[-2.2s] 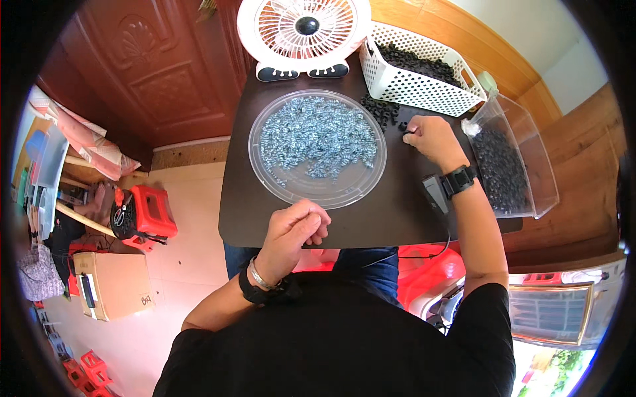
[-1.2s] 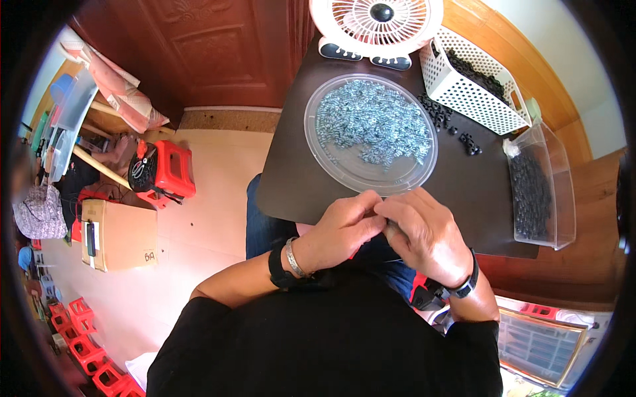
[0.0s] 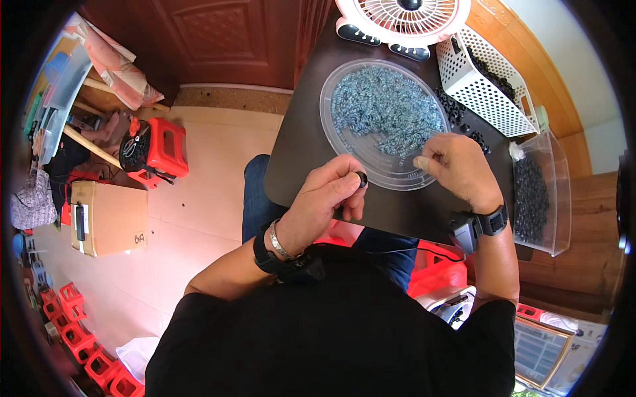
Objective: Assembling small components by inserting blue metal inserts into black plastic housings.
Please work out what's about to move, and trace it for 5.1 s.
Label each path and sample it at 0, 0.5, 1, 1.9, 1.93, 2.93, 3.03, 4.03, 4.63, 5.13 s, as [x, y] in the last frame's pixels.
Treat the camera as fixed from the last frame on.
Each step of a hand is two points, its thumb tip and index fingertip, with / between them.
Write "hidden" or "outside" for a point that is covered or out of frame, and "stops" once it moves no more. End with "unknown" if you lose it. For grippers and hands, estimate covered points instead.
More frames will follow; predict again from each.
black plastic housing: [362, 180] [364, 179] [365, 177] [392, 188] [393, 189] [391, 184] [392, 182] [391, 176] [392, 182] [388, 174]
black plastic cap: hidden hidden hidden hidden hidden hidden hidden [400, 167] [401, 183] [396, 172]
left hand: [356, 174]/[363, 184] [359, 173]/[364, 184] [359, 175]/[367, 181] [388, 183]/[390, 192] [389, 184]/[391, 193] [388, 177]/[393, 187] [389, 176]/[394, 186] [383, 169]/[394, 180] [390, 176]/[394, 183] [382, 170]/[392, 179]
right hand: [421, 164]/[430, 163] [413, 172]/[425, 169] [418, 176]/[419, 171] [408, 185]/[406, 183] [408, 186]/[406, 184] [459, 120]/[461, 117] [460, 116]/[460, 115] [407, 169]/[402, 158] [409, 181]/[409, 177] [396, 185]/[403, 169]

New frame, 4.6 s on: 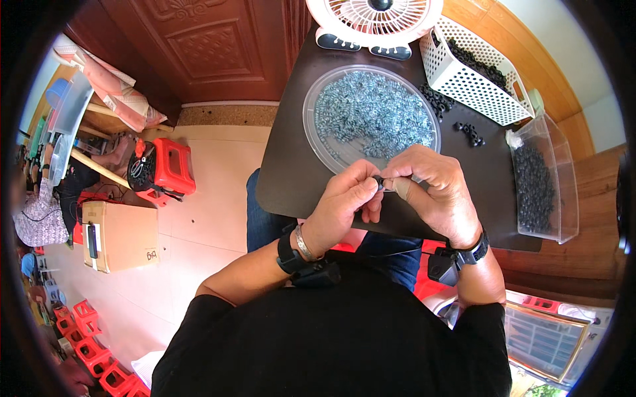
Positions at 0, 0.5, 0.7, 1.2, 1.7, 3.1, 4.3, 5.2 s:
black plastic housing: [378, 183] [373, 175] [375, 176] [383, 187] [381, 187] [389, 192] hidden hidden
left hand: [373, 177]/[381, 184] [365, 172]/[378, 180] [365, 171]/[380, 178] [374, 179]/[388, 189] [375, 181]/[386, 191] [381, 186]/[387, 202] [382, 190]/[386, 199] [387, 190]/[395, 195]
right hand: [394, 180]/[392, 176] [381, 185]/[386, 169] [373, 189]/[385, 165] [385, 194]/[389, 174] [381, 195]/[385, 176] [389, 198]/[400, 190] [522, 145]/[523, 141] [438, 184]/[441, 155]

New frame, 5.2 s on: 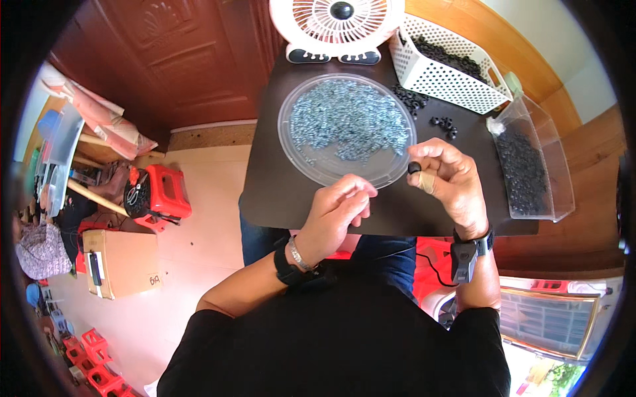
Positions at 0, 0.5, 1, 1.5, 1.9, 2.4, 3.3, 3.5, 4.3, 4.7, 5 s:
black plastic housing: [413, 168] [363, 208] [300, 190] [296, 188] [297, 191] [304, 191] [327, 186] [337, 189] [345, 198] [345, 193] [352, 196]
small blue metal insert: hidden hidden hidden hidden hidden hidden [353, 147] [352, 169] [345, 193] hidden hidden
left hand: [365, 192]/[374, 196] [356, 207]/[366, 211] [297, 192]/[307, 192] [288, 190]/[298, 191] [290, 195]/[300, 194] [299, 193]/[306, 194] [323, 189]/[330, 188] [334, 189]/[339, 191] [344, 196]/[348, 200] [348, 194]/[347, 194] [353, 198]/[350, 194]
right hand: [415, 180]/[414, 151] [357, 214]/[361, 201] [343, 194]/[336, 180] [330, 160]/[326, 153] [356, 158]/[349, 153] [355, 159]/[345, 153] [362, 151]/[357, 147] [357, 172]/[352, 168] [357, 192]/[353, 189] [357, 194]/[357, 188] [358, 184]/[359, 187]

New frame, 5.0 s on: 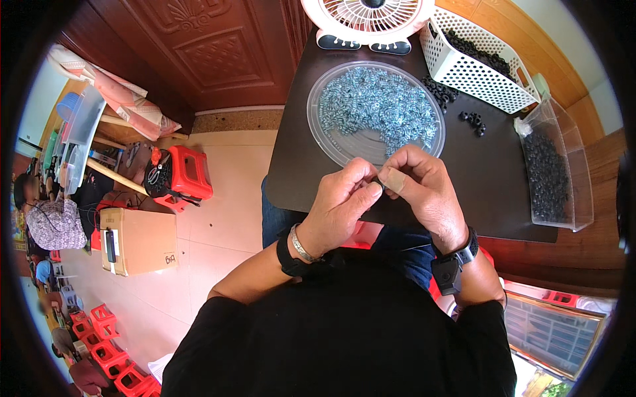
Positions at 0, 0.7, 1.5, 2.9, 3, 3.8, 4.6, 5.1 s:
black plastic cap: hidden hidden [462, 113] [389, 175] [390, 175] [388, 176] [384, 175] hidden
right hand: [385, 173]/[385, 176] [403, 187]/[401, 171] [472, 110]/[468, 106] [395, 167]/[393, 169] [395, 168]/[392, 169] [391, 176]/[389, 179] [383, 190]/[388, 166] [377, 194]/[380, 172]

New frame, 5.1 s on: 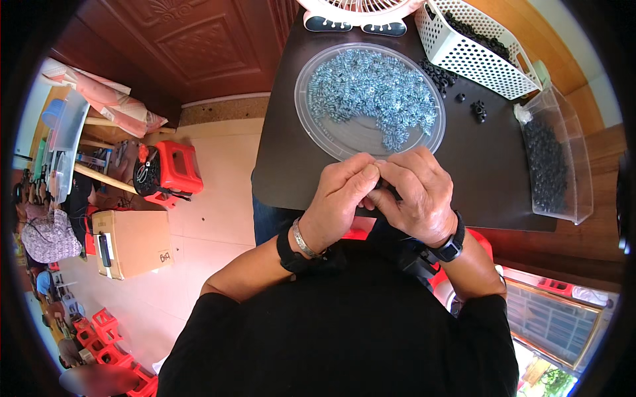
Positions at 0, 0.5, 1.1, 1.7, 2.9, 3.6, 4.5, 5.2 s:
black plastic housing: [460, 97] [460, 97] [460, 97] [460, 97] [439, 133] hidden [389, 196] [387, 191]
left hand: [374, 168]/[383, 180] [382, 173]/[385, 187] [384, 172]/[384, 186] [380, 181]/[381, 193] [381, 175]/[389, 178] [391, 192]/[390, 197] [388, 201]/[386, 201] [386, 194]/[387, 199]
right hand: [375, 186]/[379, 164] [381, 186]/[396, 175] [387, 190]/[400, 179] [580, 119]/[586, 119] [437, 142]/[439, 124] [395, 201]/[396, 182] [404, 127]/[406, 124] [390, 121]/[380, 114]

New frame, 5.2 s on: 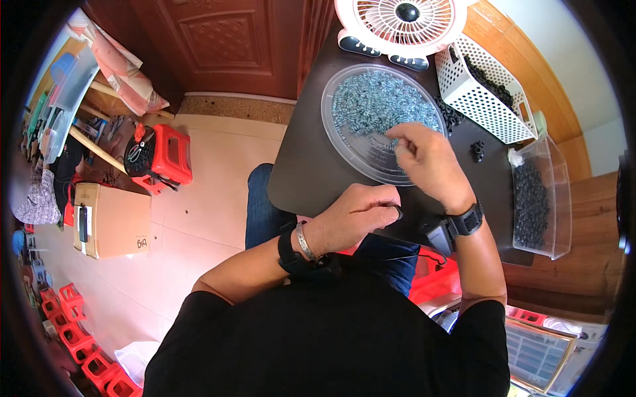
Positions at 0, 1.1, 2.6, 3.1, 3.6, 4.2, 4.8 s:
black plastic housing: [396, 211] [397, 195] [400, 199] [397, 198] [398, 200] [398, 199] [403, 203]
small blue metal insert: [394, 142] [397, 187] hidden hidden hidden hidden hidden
black plastic cap: hidden hidden hidden hidden hidden [396, 183] [402, 194]
left hand: [392, 214]/[391, 219] [393, 198]/[392, 197] [388, 196]/[385, 204] [387, 197]/[387, 203] [392, 198]/[390, 205] [391, 196]/[389, 202] [394, 202]/[385, 206]
right hand: [403, 149]/[394, 141] [402, 180]/[401, 182] [472, 142]/[475, 142] [469, 129]/[462, 129] [405, 178]/[400, 176] [401, 182]/[390, 177] [411, 192]/[403, 189]

